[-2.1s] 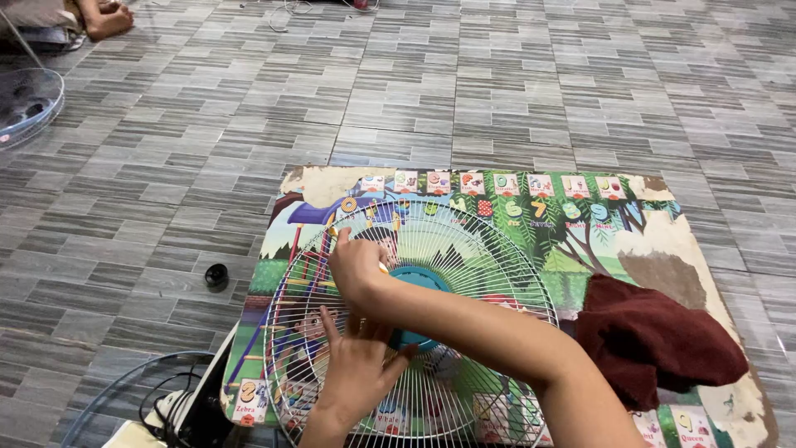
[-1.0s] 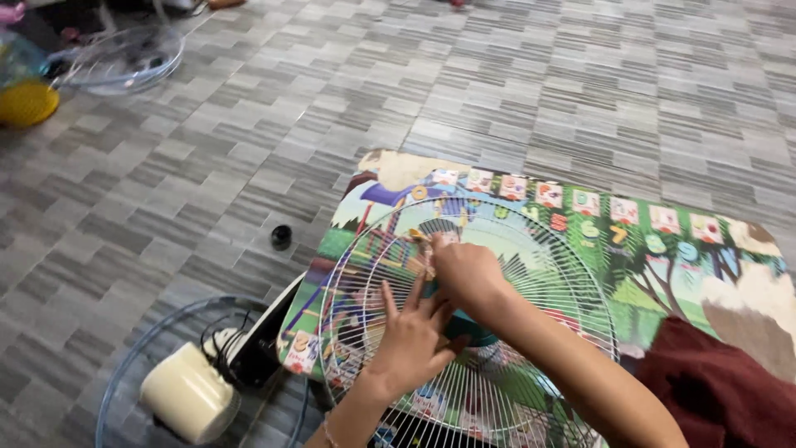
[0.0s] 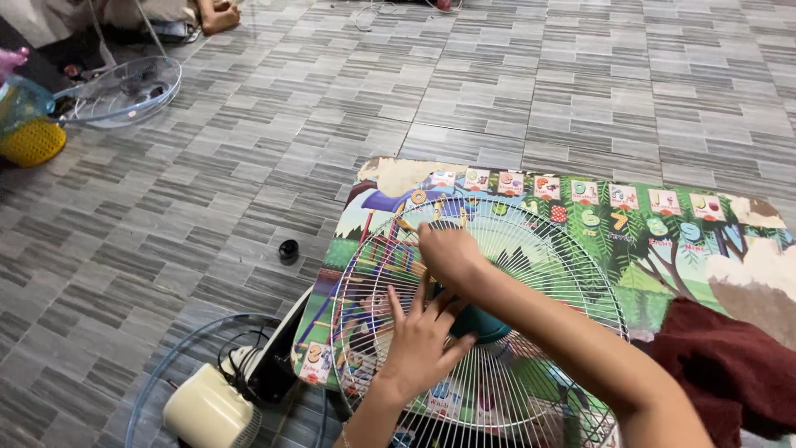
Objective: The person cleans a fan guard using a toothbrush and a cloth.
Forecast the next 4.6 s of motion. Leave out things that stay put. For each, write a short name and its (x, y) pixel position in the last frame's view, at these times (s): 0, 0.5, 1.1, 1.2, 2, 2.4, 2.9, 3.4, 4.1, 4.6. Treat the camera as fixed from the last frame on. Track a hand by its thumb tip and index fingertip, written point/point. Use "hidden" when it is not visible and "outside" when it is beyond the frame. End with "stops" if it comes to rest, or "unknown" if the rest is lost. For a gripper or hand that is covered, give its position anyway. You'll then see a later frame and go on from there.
yellow toothbrush: (412, 229) (404, 223) (411, 224) (405, 216) (405, 218) (412, 224) (423, 233) (423, 246) (419, 241) (401, 229)
left hand: (472, 339)/(464, 298) (468, 337)/(460, 298) (457, 327)/(456, 295) (456, 325)/(451, 303) (460, 331)/(451, 303) (469, 336)/(460, 303) (474, 332)/(467, 292) (472, 331)/(468, 296) (468, 330)/(467, 300) (474, 301)/(463, 284)
right hand: (433, 251)/(431, 229) (424, 264)/(425, 227) (429, 254)/(425, 215) (416, 244)/(421, 219) (418, 259)/(418, 210) (427, 243)/(424, 208) (444, 263)/(433, 218) (448, 283)/(432, 234) (440, 271)/(429, 227) (417, 253)/(411, 218)

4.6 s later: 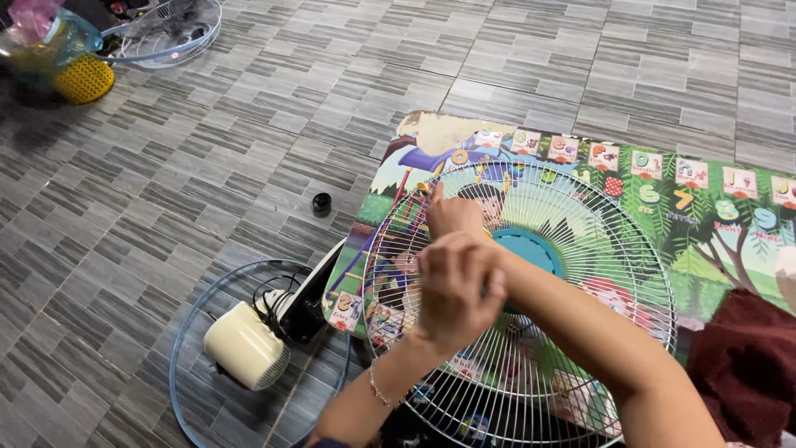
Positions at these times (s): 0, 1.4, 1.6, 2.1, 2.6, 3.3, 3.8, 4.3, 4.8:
left hand: (499, 271)/(488, 253) (564, 315)/(551, 294) (513, 258)/(492, 243) (531, 290)/(514, 276) (517, 282)/(509, 265) (517, 283)/(506, 273) (520, 278)/(512, 267) (507, 269)/(484, 248) (484, 282)/(486, 252)
right hand: (443, 218)/(440, 181) (437, 218)/(433, 180) (434, 218)/(432, 180) (432, 218)/(430, 178) (427, 218)/(428, 178) stops

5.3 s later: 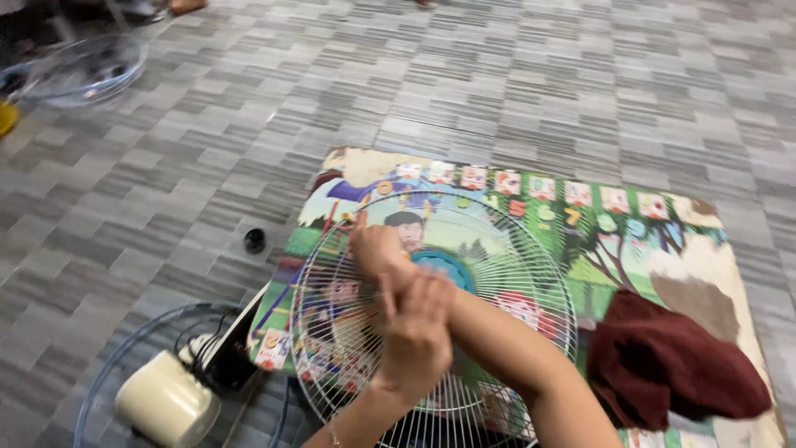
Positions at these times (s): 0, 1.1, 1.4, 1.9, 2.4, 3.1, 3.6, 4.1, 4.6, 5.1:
left hand: (431, 315)/(433, 276) (448, 325)/(460, 285) (448, 327)/(464, 287) (449, 329)/(464, 288) (449, 332)/(464, 290) (450, 328)/(466, 285) (450, 328)/(467, 288) (448, 342)/(448, 299) (396, 366)/(389, 327) (414, 374)/(392, 321)

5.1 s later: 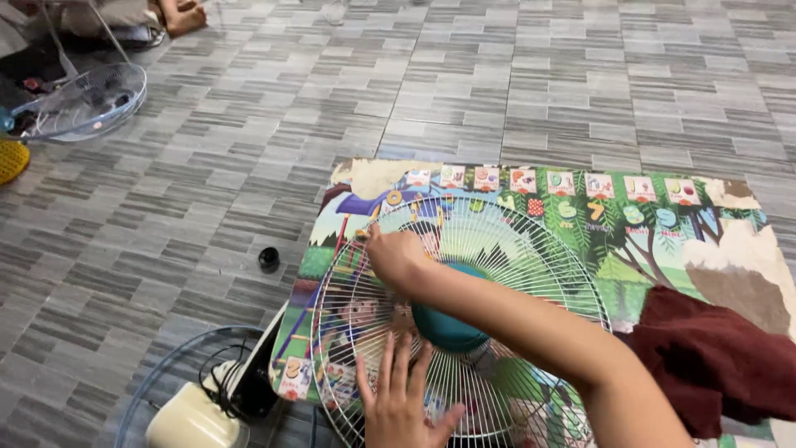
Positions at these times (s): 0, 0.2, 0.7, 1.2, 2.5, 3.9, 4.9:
white wire fan guard with teal hub: (455, 306) (452, 302) (467, 278) (469, 271) (470, 274) (477, 271) (478, 272)
yellow toothbrush: (367, 236) (383, 252) (383, 242) (381, 234) (371, 242) (366, 239) (361, 239)
left hand: (453, 394)/(424, 339) (468, 400)/(422, 331) (478, 377)/(435, 321) (482, 370)/(463, 327) (485, 379)/(469, 334) (492, 378)/(468, 356) (494, 379)/(472, 364)
right hand: (386, 261)/(378, 219) (409, 285)/(392, 237) (408, 275)/(393, 228) (402, 269)/(393, 222) (392, 270)/(378, 223) (390, 273)/(371, 231) (383, 263)/(367, 227)

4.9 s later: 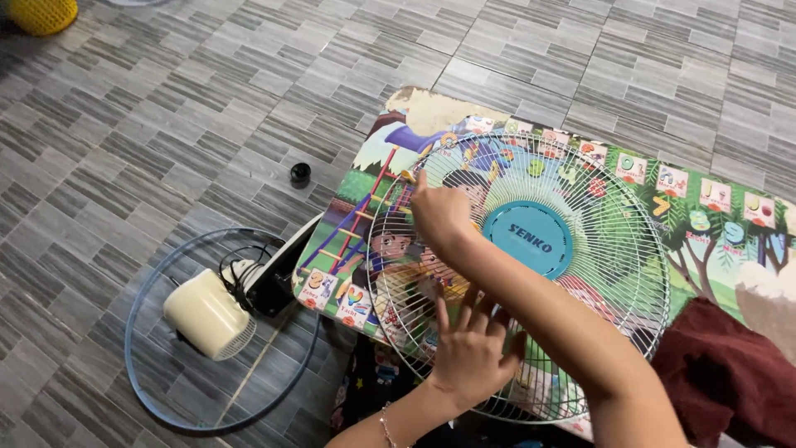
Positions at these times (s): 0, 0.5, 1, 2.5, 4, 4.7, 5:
white wire fan guard with teal hub: (527, 243) (525, 243) (521, 243) (527, 240) (567, 206) stops
yellow toothbrush: (414, 180) (429, 202) (435, 205) (419, 202) (439, 212) stops
left hand: (518, 347)/(498, 328) (516, 335)/(504, 296) (513, 336)/(500, 296) (495, 344)/(489, 329) outside/(633, 439) (528, 312)/(512, 271) (616, 438)/(604, 367)
right hand: (431, 210)/(423, 170) (451, 237)/(438, 190) (462, 244)/(447, 195) (440, 233)/(432, 188) (452, 249)/(452, 202) (447, 253)/(451, 203) (456, 245)/(449, 202)

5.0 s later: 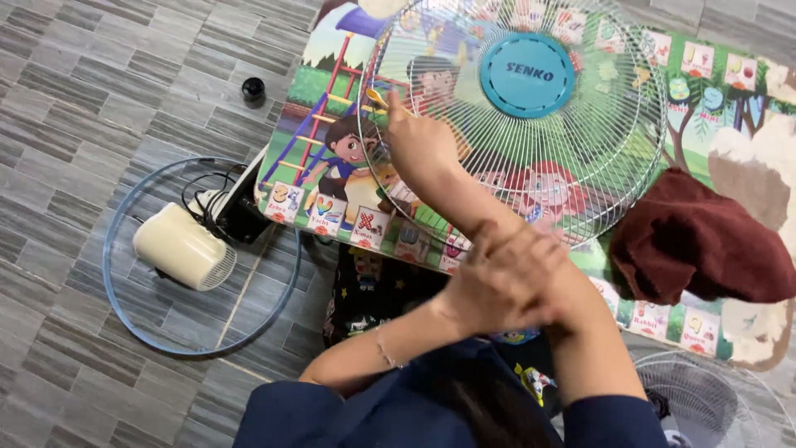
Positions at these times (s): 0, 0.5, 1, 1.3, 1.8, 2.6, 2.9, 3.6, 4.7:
white wire fan guard with teal hub: (527, 76) (531, 101) (524, 104) (517, 87) (510, 42) (513, 49) (513, 48) (505, 51) (500, 57)
yellow toothbrush: (383, 103) (390, 146) (561, 191) (539, 162) (445, 143) (416, 123) (430, 93) (416, 127) (440, 206)
left hand: (567, 306)/(558, 243) (355, 177)/(362, 144) (414, 176)/(428, 152) (445, 162)/(466, 125) (378, 106)/(372, 64) (310, 102)/(345, 72) (314, 101)/(348, 69) (350, 106)/(366, 71) (413, 119)/(413, 92)
right hand: (412, 139)/(398, 88) (408, 188)/(411, 130) (551, 245)/(573, 195) (529, 208)/(554, 168) (462, 187)/(464, 126) (447, 170)/(437, 108) (451, 149)/(445, 90) (440, 178)/(423, 113) (480, 252)/(456, 199)

